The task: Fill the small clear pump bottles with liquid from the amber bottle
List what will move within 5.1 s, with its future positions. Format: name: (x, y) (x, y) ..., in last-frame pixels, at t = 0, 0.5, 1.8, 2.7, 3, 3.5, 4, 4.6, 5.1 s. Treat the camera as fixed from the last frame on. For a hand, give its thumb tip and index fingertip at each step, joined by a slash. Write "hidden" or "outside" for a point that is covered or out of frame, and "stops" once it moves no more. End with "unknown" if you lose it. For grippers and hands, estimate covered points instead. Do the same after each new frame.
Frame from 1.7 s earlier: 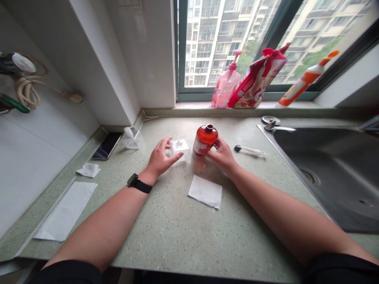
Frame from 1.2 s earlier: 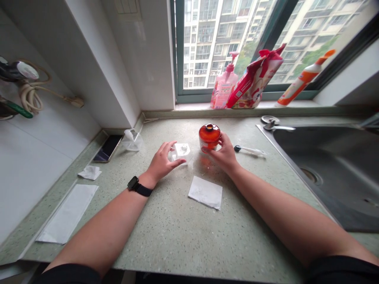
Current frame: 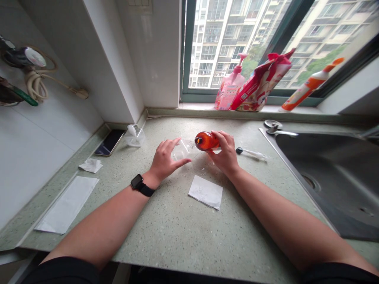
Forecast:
right hand: (206, 148)/(210, 132) (210, 148)/(210, 132) (214, 148)/(208, 132) stops

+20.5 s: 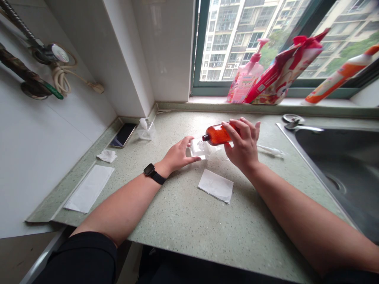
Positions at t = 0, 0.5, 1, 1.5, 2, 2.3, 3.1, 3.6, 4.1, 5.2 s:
left hand: (203, 160)/(196, 140) (204, 161)/(196, 140) (202, 153)/(196, 140) stops

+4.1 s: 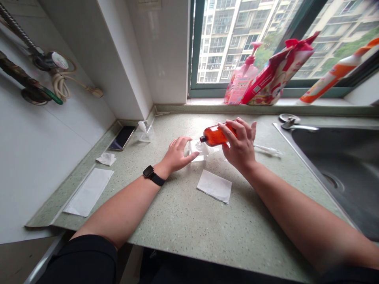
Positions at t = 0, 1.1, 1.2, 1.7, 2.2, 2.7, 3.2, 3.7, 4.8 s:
amber bottle: (220, 135) (220, 135) (220, 135) (219, 135) (219, 135) (219, 134) (219, 135) (219, 135) (252, 116)
right hand: (226, 141)/(219, 123) (225, 141)/(218, 122) (226, 140)/(218, 123) (225, 141)/(218, 122) (226, 140)/(218, 123) (225, 140)/(218, 123) (225, 141)/(218, 122) (225, 141)/(218, 123) (241, 124)/(251, 110)

